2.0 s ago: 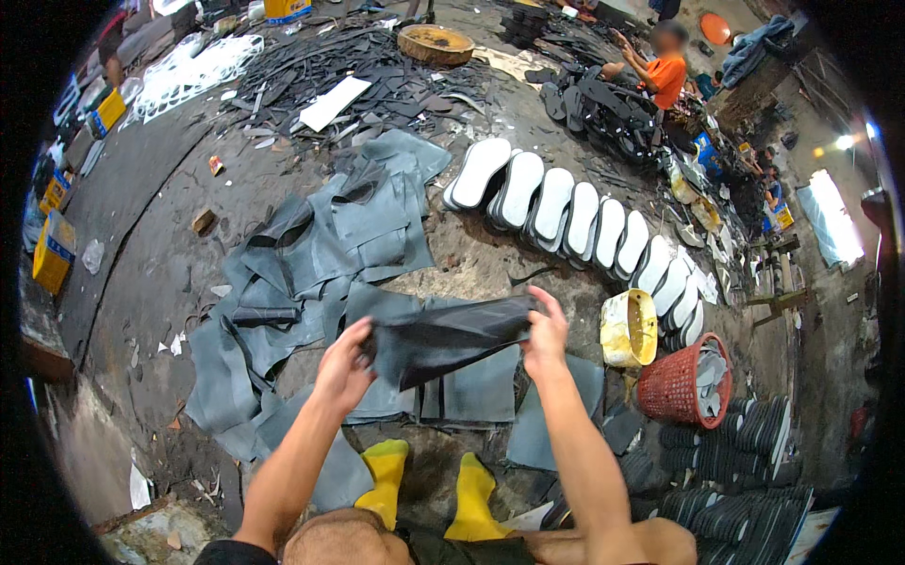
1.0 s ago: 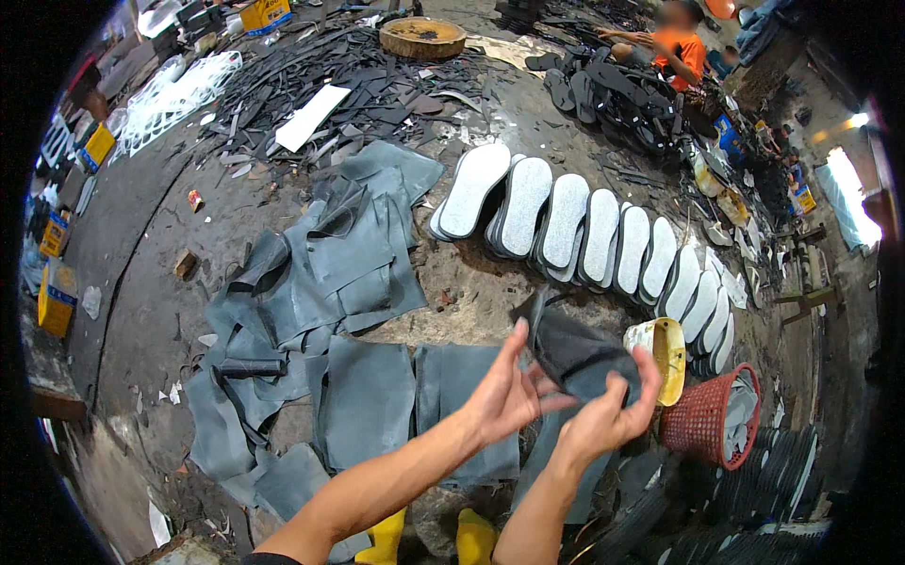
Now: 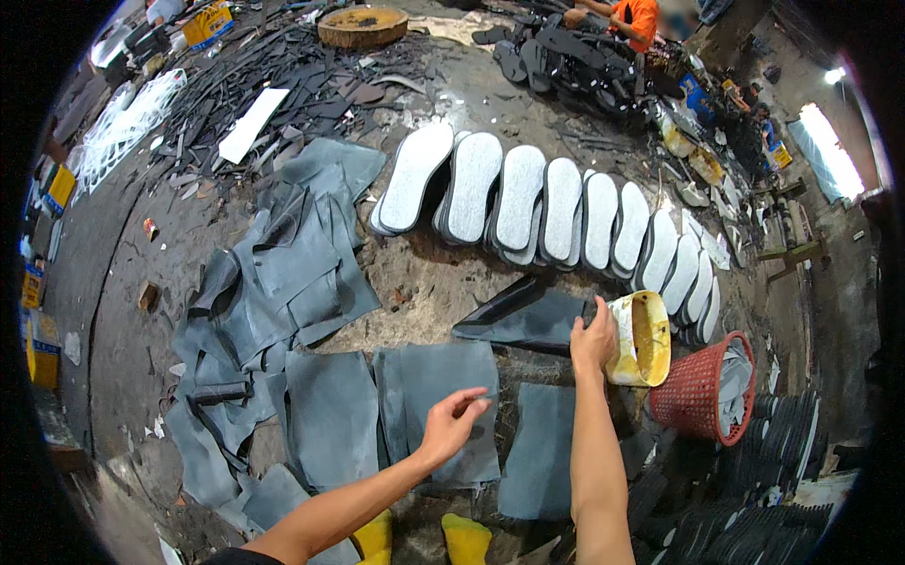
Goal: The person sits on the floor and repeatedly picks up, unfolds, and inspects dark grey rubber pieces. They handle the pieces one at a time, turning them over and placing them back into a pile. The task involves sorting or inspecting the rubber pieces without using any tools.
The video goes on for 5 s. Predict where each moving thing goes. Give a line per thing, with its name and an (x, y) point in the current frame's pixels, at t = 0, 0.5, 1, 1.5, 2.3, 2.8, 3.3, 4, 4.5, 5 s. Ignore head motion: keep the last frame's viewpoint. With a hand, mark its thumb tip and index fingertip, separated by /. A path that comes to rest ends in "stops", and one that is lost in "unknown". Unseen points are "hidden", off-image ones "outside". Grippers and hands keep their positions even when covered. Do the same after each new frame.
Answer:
dark grey rubber sheet: hidden (282, 256) (279, 258) (173, 241) (177, 352) (195, 426) (206, 479) (293, 521) stops
left hand: (481, 400)/(483, 388) (318, 297)/(307, 280) (279, 249)/(271, 241) (141, 232)/(154, 224) (196, 385)/(212, 375) (190, 432)/(208, 400) (179, 472)/(189, 442) (302, 500)/(276, 489) (314, 555)/(301, 553) (322, 550)/(317, 549)
right hand: (574, 318)/(588, 305) (391, 321)/(389, 311) (310, 324)/(309, 308) (299, 306)/(306, 281) (151, 330)/(121, 305) (227, 422)/(232, 398) (254, 467)/(258, 453) (305, 454)/(304, 442) (304, 541)/(297, 535) (302, 539)/(302, 534)

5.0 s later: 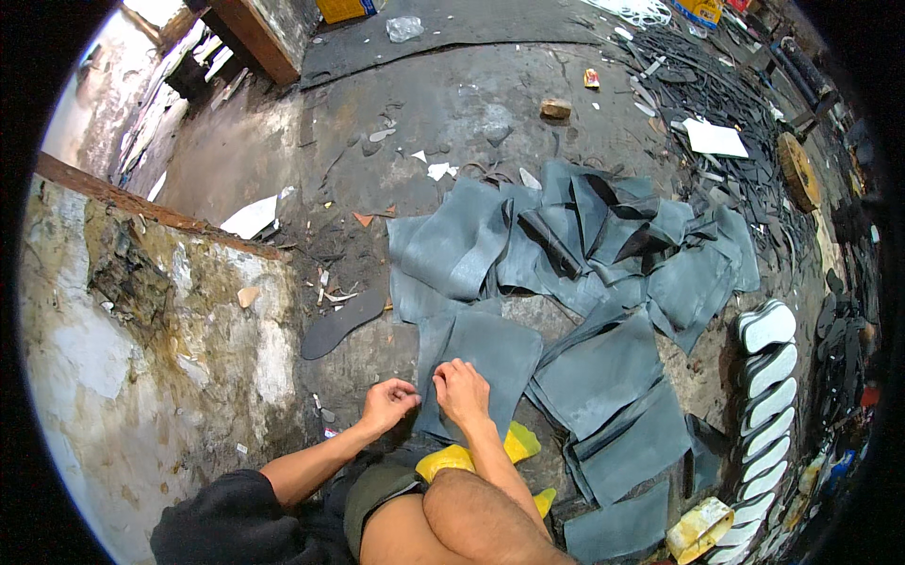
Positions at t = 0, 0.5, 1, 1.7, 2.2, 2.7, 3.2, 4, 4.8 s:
dark grey rubber sheet: (460, 237) (460, 237) (503, 219) (658, 291) (753, 400) (731, 450) (709, 457) stops
dark grey rubber sheet: hidden hidden hidden hidden hidden hidden (684, 288) (682, 280) (678, 206)
left hand: (417, 395)/(411, 387) (422, 259)/(407, 250) (468, 206)/(481, 216) (569, 235)/(586, 259) (559, 322)/(559, 307) (723, 392)/(717, 389) (684, 373)/(688, 363) (652, 253)/(653, 231) (643, 166)/(640, 159)
right hand: (436, 379)/(441, 377) (523, 252)/(589, 178) (518, 245)/(538, 223) (706, 279)/(690, 265) (764, 388)/(759, 378) (719, 507)/(724, 487) (696, 493)/(710, 477) (678, 301)/(687, 311) (662, 270)/(669, 263)

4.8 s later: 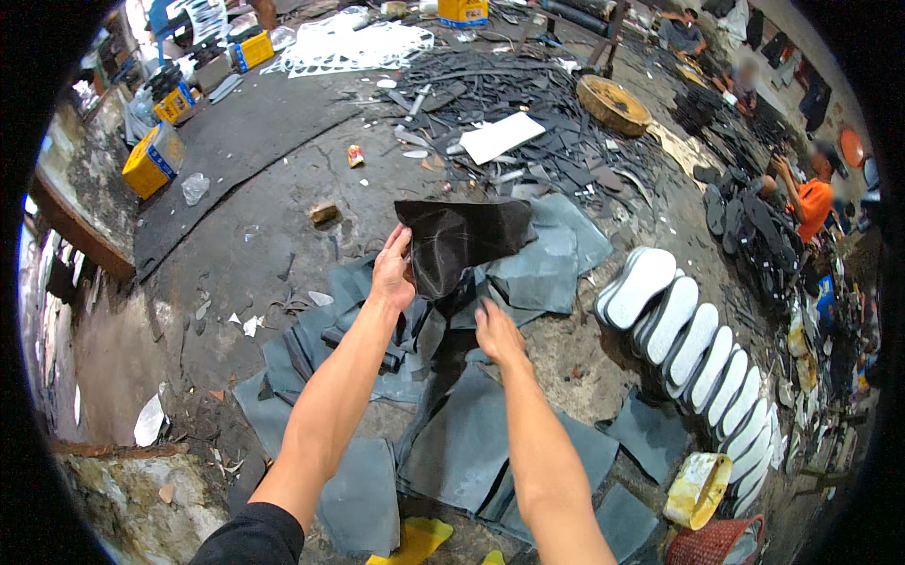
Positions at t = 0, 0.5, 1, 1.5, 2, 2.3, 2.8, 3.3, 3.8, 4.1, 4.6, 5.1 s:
dark grey rubber sheet: (460, 243) (369, 214) (369, 239) (488, 379) (539, 382) (529, 386) (546, 390) (516, 411) (555, 483) stops
dark grey rubber sheet: hidden hidden hidden hidden hidden hidden (487, 436) (451, 383) (464, 362) (632, 418) (644, 441) (644, 441)
left hand: (402, 230)/(403, 221) (333, 188)/(340, 178) (319, 178)/(327, 166) (462, 379)/(453, 344) (527, 479)/(528, 413) (503, 446)/(516, 410) (439, 429)/(461, 405) (389, 386)/(422, 358) (329, 438)/(405, 376) (394, 429)/(395, 392) (433, 441)/(434, 422) (453, 427)/(454, 407)
right hand: (480, 312)/(488, 297) (437, 318)/(464, 287) (452, 301)/(492, 277) (539, 379)/(538, 376) (579, 431)/(579, 425) (573, 420)/(568, 419) (622, 402)/(620, 393) (593, 423)/(593, 403) (492, 399)/(511, 355) (687, 452)/(709, 426) (603, 446)/(614, 435) (538, 407)/(547, 390)

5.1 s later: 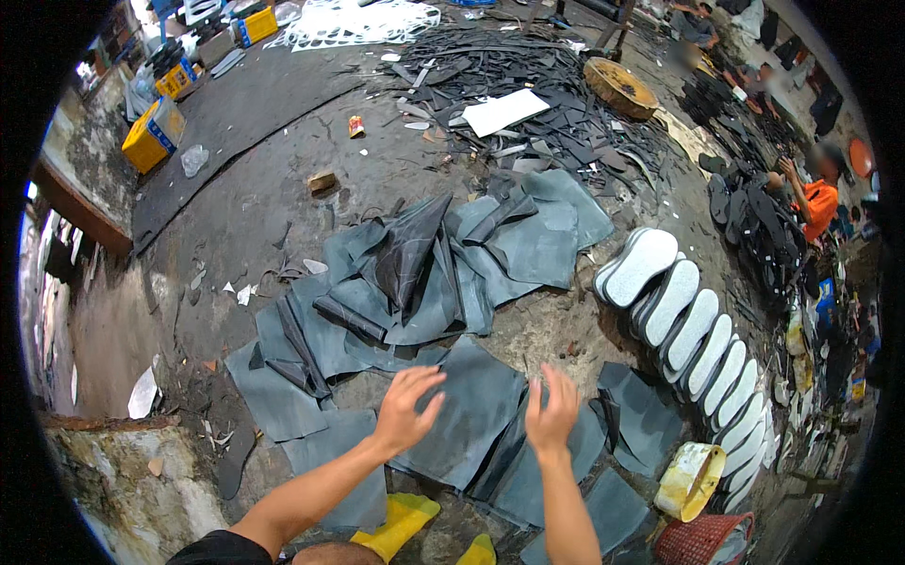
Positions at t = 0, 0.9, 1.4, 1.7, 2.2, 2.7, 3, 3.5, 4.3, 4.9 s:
dark grey rubber sheet: (534, 243) (585, 170) (608, 328) (631, 358) (619, 426) (613, 460) (493, 388) (465, 409) stops
dark grey rubber sheet: hidden hidden (562, 213) (562, 213) (562, 213) (562, 213) (562, 213) (562, 213) (565, 208) (558, 171)
left hand: (444, 400)/(445, 379) (491, 209)/(474, 207) (506, 320)/(513, 258) (504, 335)/(532, 318) (542, 442)/(550, 417) (516, 464)/(524, 453) (424, 369)/(420, 350) (446, 358)/(462, 356) (457, 447)/(465, 431) (411, 395)/(412, 383)
right hand: (531, 383)/(541, 366) (654, 134)/(656, 137) (690, 318)/(715, 258) (702, 367)/(729, 297) (674, 442)/(689, 375) (671, 478)/(713, 380) (552, 429)/(581, 347) (415, 462)/(406, 420) (562, 242)/(588, 252) (593, 156)/(595, 155)

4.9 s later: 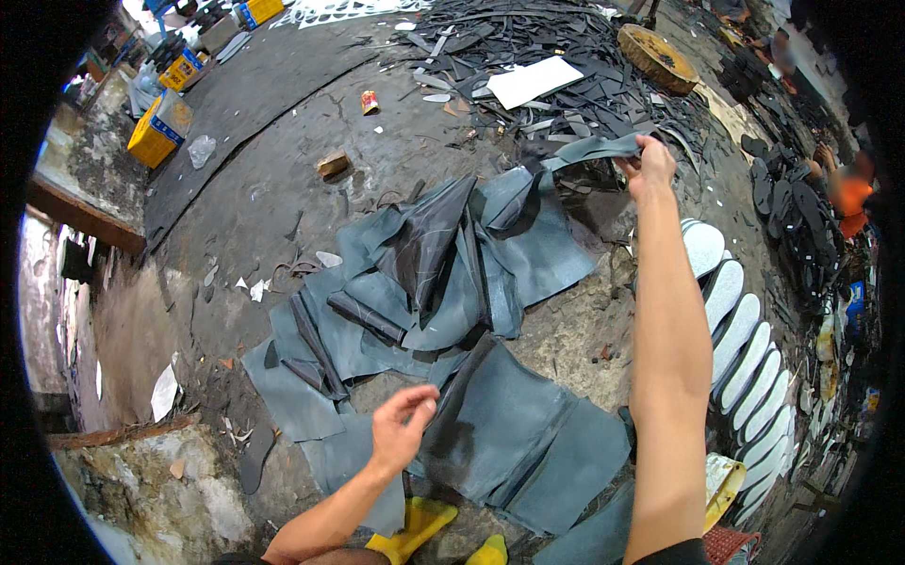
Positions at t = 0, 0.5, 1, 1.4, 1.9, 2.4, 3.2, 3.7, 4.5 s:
dark grey rubber sheet: (597, 153) (619, 139) (623, 95) (646, 85) (681, 94) (743, 183) (796, 399) (800, 480) (549, 422)
brown and black rubber scrap: hidden hidden hidden hidden (580, 110) (579, 79) (414, 170) stops
left hand: (430, 404)/(432, 391) (390, 377)/(390, 363) (559, 227)/(479, 159) (578, 156)/(532, 95) (561, 114)/(558, 103) (546, 119)/(537, 94) (694, 258)/(718, 283) (386, 239)/(449, 223) (330, 387)/(399, 365)
right hand: (637, 136)/(638, 135) (670, 105)/(677, 101) (668, 61)/(664, 53) (694, 58)/(679, 38) (729, 69)/(712, 43) (828, 219)/(830, 196) unknown

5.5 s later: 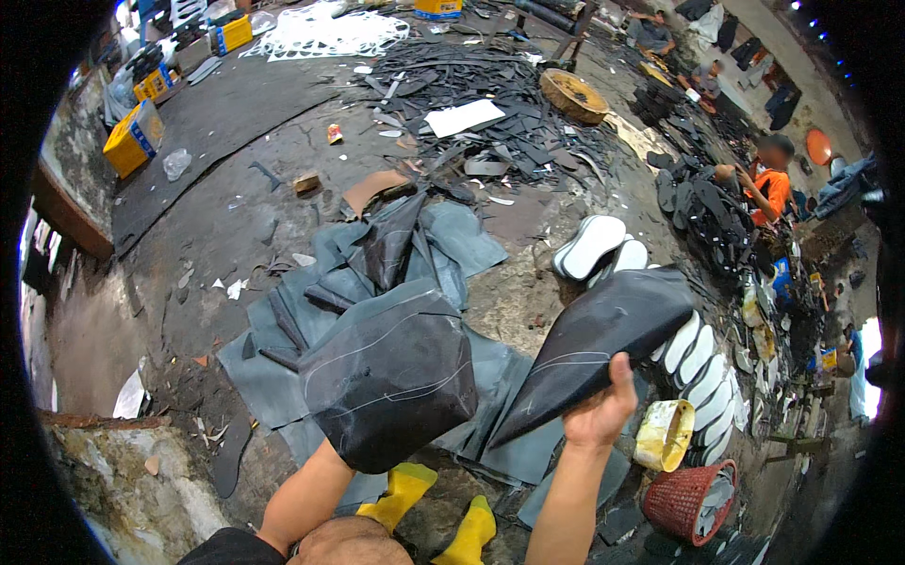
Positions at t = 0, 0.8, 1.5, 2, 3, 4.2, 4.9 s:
dark grey rubber sheet: (601, 346) (604, 363) (307, 479) (220, 498) stops
dark grey rubber sheet: (389, 379) (197, 441) (159, 515) (156, 511) (270, 434) (185, 475) (194, 474)
dark grey rubber sheet: hidden hidden hidden hidden (319, 439) (433, 379) (446, 372)
left hand: (362, 345)/(401, 332) (164, 390)/(175, 362) (125, 501)/(121, 476) (140, 528)/(132, 505) (262, 431)/(261, 415) (150, 469)/(151, 456) (160, 458)/(162, 429)
right hand: (624, 357)/(610, 328) (668, 369)/(643, 337) (297, 509)/(282, 506) (290, 526)/(276, 525) (323, 388)/(306, 394) (470, 342)/(455, 343) (499, 344)/(484, 342)

